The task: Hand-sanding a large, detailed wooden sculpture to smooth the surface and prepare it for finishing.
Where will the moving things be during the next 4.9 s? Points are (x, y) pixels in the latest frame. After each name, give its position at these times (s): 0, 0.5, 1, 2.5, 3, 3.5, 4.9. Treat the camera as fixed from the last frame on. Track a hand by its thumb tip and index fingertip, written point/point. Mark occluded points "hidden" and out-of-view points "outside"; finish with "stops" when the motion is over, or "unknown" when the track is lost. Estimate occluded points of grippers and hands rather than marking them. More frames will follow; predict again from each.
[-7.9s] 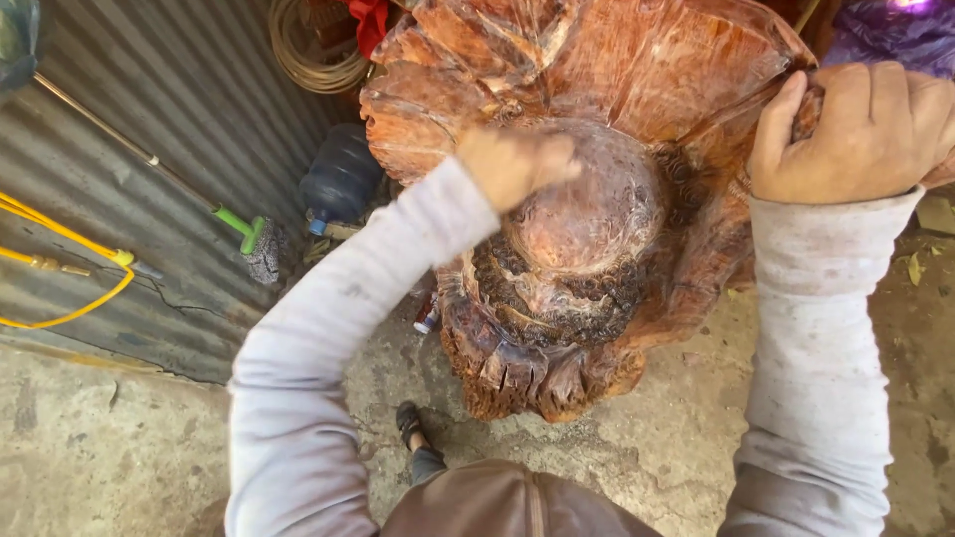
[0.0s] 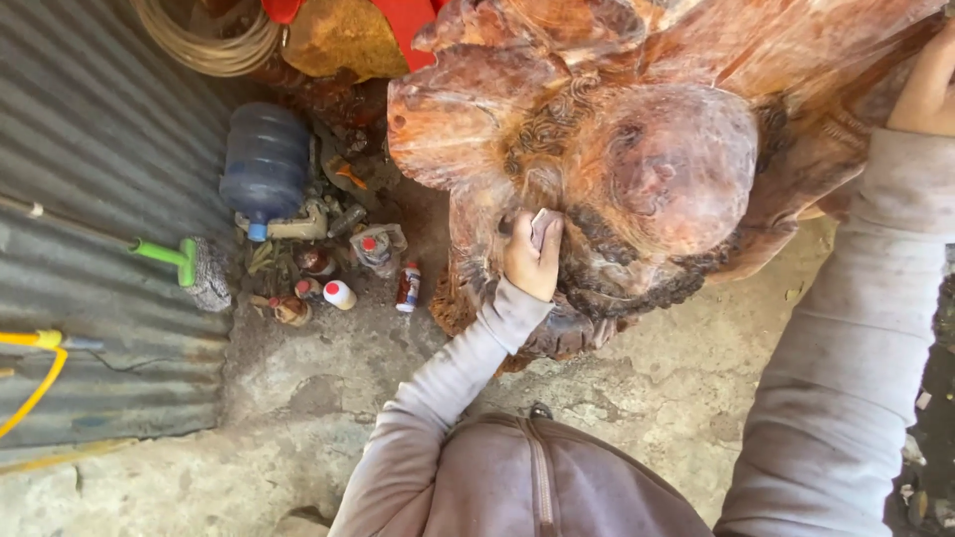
small folded piece of sandpaper: (540, 227) (600, 280) (565, 318) hidden hidden (708, 279) (746, 265)
left hand: (556, 222)/(542, 221) (605, 279)/(602, 272) (576, 318)/(568, 302) unknown

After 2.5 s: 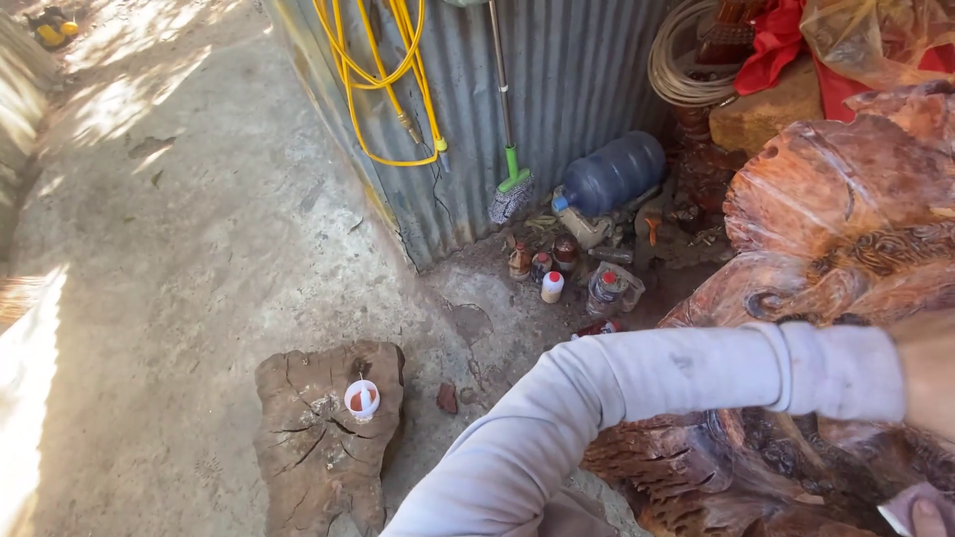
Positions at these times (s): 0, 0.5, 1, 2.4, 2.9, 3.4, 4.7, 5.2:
small folded piece of sandpaper: hidden hidden (907, 503) outside outside outside outside outside

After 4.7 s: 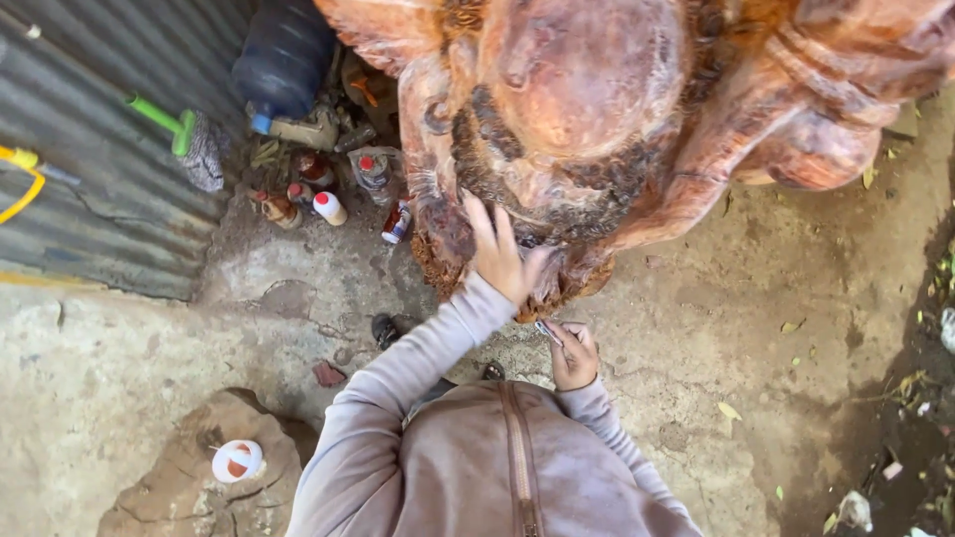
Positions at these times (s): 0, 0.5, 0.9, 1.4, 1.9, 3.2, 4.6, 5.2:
small folded piece of sandpaper: (548, 331) (558, 340) (570, 330) (558, 322) (559, 319) (541, 288) (463, 284) (505, 315)
left hand: (547, 246)/(498, 202) (511, 219)/(470, 177) (461, 151)/(461, 105) (474, 195)/(465, 143) (357, 212)/(428, 165) (494, 79)/outside (431, 277)/(457, 245) (505, 314)/(509, 308)
right hand: (556, 335)/(550, 320) (558, 340)/(557, 327) (567, 336)/(571, 321) (557, 328)/(564, 315) (554, 325)/(561, 311) (538, 298)/(548, 287) (465, 292)/(469, 284) (644, 122)/(697, 28)

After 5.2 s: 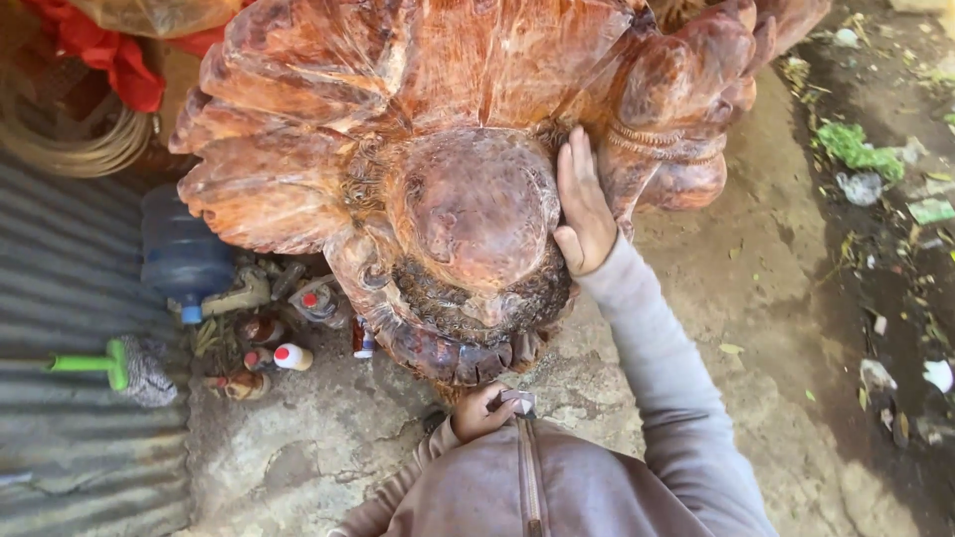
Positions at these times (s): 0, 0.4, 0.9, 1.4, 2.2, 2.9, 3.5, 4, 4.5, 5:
small folded piece of sandpaper: (516, 401) (515, 393) (531, 383) (467, 382) (472, 386) (480, 390) (564, 298) (666, 187) (662, 182) (601, 261)
left hand: (516, 402)/(516, 392) (509, 398)/(507, 387) (527, 385)/(528, 380) (461, 384)/(465, 373) (467, 388)/(470, 377) (476, 393)/(481, 384) (522, 372)/(521, 383) (509, 341)/(520, 303) (512, 289)/(495, 227) (474, 298)/(460, 242)
right hand: (563, 236)/(564, 150) (610, 228)/(606, 190) (555, 229)/(557, 144) (559, 213)/(565, 159) (550, 274)/(534, 202) (557, 213)/(564, 154) (521, 387)/(516, 367) (677, 200)/(668, 197) (661, 196)/(661, 174) (612, 270)/(605, 257)

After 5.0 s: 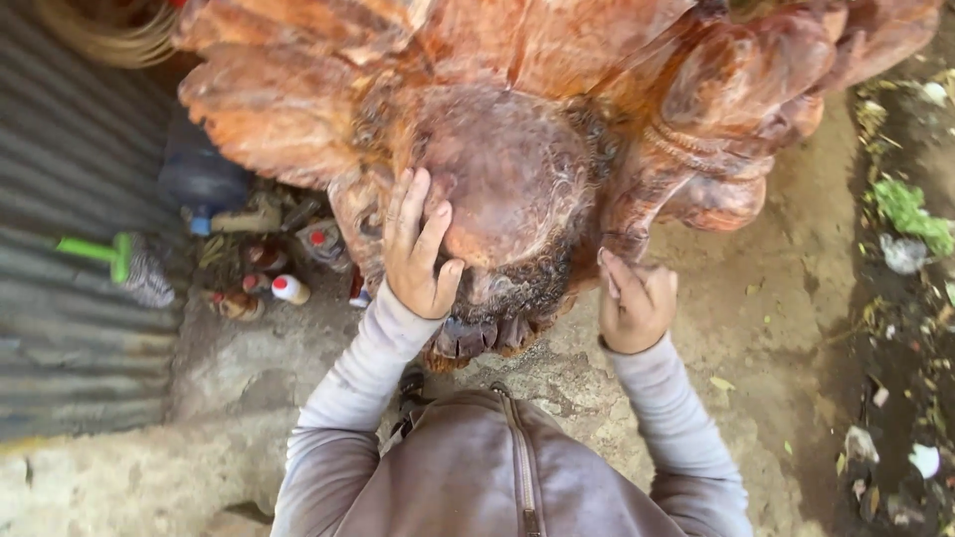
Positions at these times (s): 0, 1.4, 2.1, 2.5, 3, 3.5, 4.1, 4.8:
small folded piece of sandpaper: (604, 260) (502, 402) (501, 358) (495, 353) (497, 340) (499, 331) (471, 323) (441, 316)
left hand: (456, 264)/(453, 201) (472, 397)/(479, 401) (488, 351)/(487, 357) (478, 349)/(480, 364) (446, 219)/(462, 206) (476, 214)/(514, 165) (378, 265)/(396, 220) (294, 267)/(318, 260)
right hand: (613, 271)/(609, 256) (492, 399)/(508, 387) (502, 404)/(519, 338) (493, 371)/(491, 358) (558, 307)/(543, 289) (503, 346)/(499, 341) (485, 335)/(481, 320) (449, 317)/(452, 308)

